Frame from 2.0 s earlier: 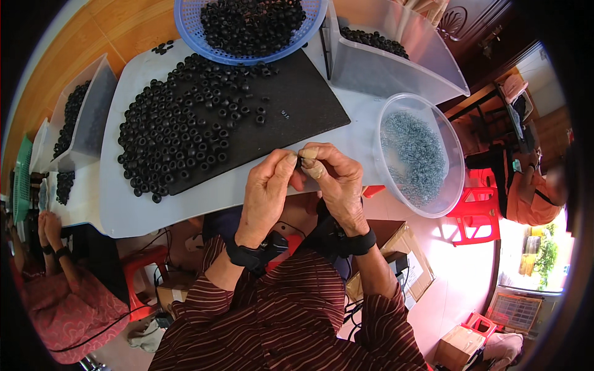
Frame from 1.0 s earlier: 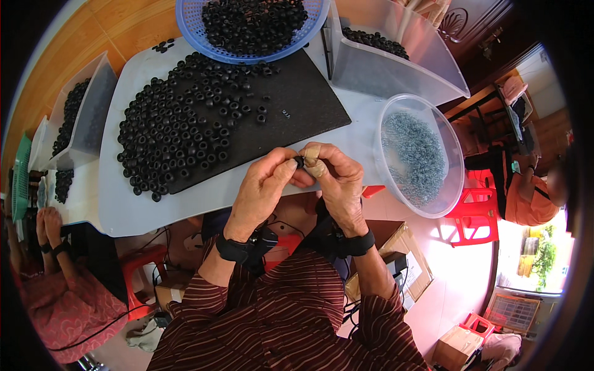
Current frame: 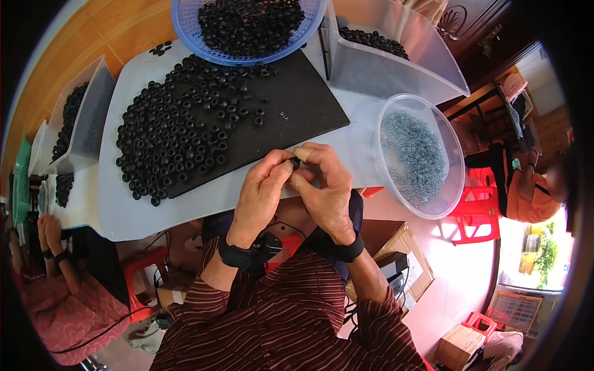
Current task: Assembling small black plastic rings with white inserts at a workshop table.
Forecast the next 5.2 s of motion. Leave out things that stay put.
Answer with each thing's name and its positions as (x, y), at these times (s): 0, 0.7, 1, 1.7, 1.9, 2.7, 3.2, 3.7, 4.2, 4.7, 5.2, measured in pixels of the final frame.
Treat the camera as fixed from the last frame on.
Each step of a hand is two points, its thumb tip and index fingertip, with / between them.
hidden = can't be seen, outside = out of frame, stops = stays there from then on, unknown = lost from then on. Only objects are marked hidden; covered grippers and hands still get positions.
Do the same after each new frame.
black plastic ring: (295, 162) (293, 161) (298, 160) (309, 156) (315, 153) (328, 148) (325, 147) (310, 149) (313, 155) stops
left hand: (287, 164)/(299, 165) (282, 158)/(298, 159) (286, 158)/(299, 161) (288, 158)/(294, 157) (323, 168)/(300, 135) (345, 158)/(334, 140) (335, 152)/(328, 135) (305, 153)/(307, 158) (305, 150)/(312, 157) stops
right hand: (295, 176)/(299, 154) (292, 172)/(296, 148) (296, 173)/(299, 149) (303, 167)/(309, 145) (312, 161)/(312, 141) (331, 152)/(321, 140) (322, 153)/(320, 137) (305, 161)/(313, 137) (308, 166)/(314, 144) stops

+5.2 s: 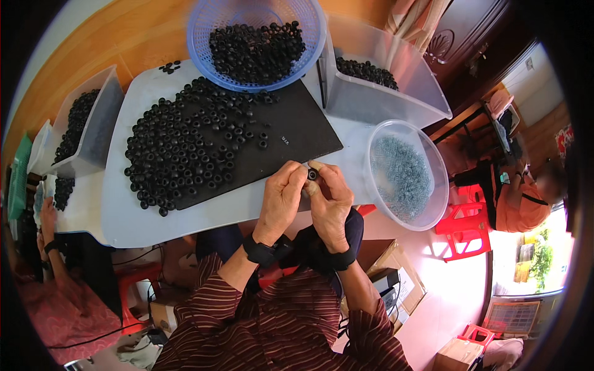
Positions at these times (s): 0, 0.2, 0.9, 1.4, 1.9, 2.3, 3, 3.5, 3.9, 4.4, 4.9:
black plastic ring: (312, 174) (327, 160) hidden hidden hidden hidden hidden hidden hidden hidden hidden
black plastic ring: (263, 136) (263, 136) (264, 135) (275, 156) (279, 175) (277, 175) (274, 173) (277, 174) stops
tiny translucent insert: (285, 141) (285, 141) hidden hidden (287, 141) (287, 141) (277, 172) hidden hidden hidden hidden
small black plastic cap: (266, 125) (266, 125) (266, 125) (266, 125) (266, 125) (266, 125) (266, 125) (270, 124) (292, 158) (285, 170) hidden
left hand: (303, 169)/(307, 180) (294, 171)/(301, 185) (280, 180)/(282, 187) (270, 175)/(265, 156) (281, 181)/(280, 174) (280, 184)/(279, 172) (279, 179)/(278, 171) (280, 181)/(282, 173) stops
right hand: (305, 182)/(311, 165) (318, 168)/(326, 150) (272, 129)/(273, 125) (276, 157)/(277, 151) (293, 138)/(299, 134) (292, 145)/(288, 135) (285, 173)/(281, 168) (274, 124)/(270, 116) (297, 159)/(289, 152) (293, 170)/(284, 165) (291, 170)/(286, 166)

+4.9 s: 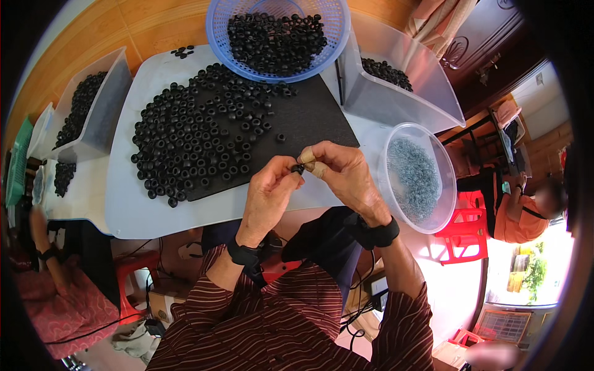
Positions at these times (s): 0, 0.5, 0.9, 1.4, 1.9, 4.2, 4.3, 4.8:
black plastic ring: (298, 169) (296, 169) (298, 170) (297, 172) (302, 172) (314, 171) (317, 170) (323, 166)
left hand: (297, 175)/(300, 169) (297, 175)/(300, 169) (298, 176)/(301, 171) (294, 176)/(301, 171) (295, 176)/(302, 174) (305, 167)/(311, 173) (309, 168)/(315, 175) (347, 173)/(329, 151)
right hand: (309, 165)/(305, 161) (307, 168)/(300, 162) (310, 169)/(303, 159) (307, 181)/(303, 159) (299, 183)/(304, 160) (308, 178)/(318, 160) (309, 177)/(319, 159) (320, 172)/(319, 157)

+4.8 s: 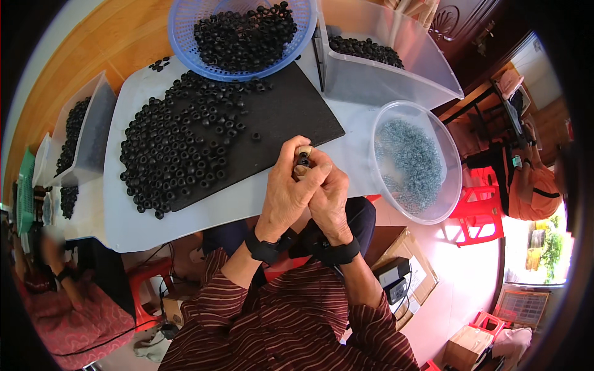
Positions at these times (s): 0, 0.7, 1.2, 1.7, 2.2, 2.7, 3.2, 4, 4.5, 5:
left hand: (328, 166)/(308, 143) (302, 159)/(301, 152) (298, 165)/(306, 163) (297, 171)/(304, 163) (298, 173)/(304, 168) (296, 171)/(304, 164) (293, 166)/(302, 161) (293, 166)/(301, 165) (334, 166)/(314, 135) (335, 161)/(326, 148)
right hand: (300, 168)/(299, 152) (307, 165)/(309, 149) (303, 175)/(308, 151) (309, 165)/(305, 158) (309, 165)/(306, 159) (307, 167)/(304, 156) (296, 180)/(299, 153) (299, 174)/(304, 152) (307, 167)/(305, 154) (313, 167)/(310, 157)

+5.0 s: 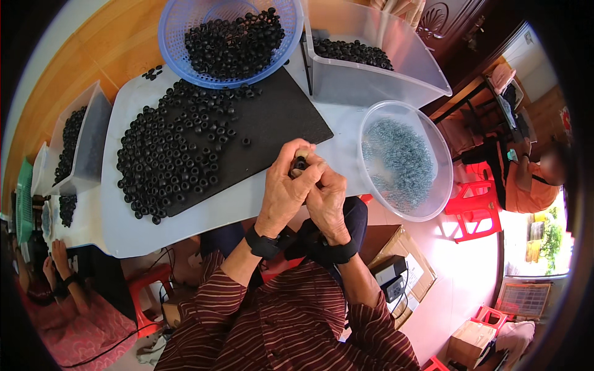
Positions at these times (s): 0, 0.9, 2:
left hand: (323, 163)/(315, 150) (317, 152)/(314, 151) (282, 163)/(291, 159)

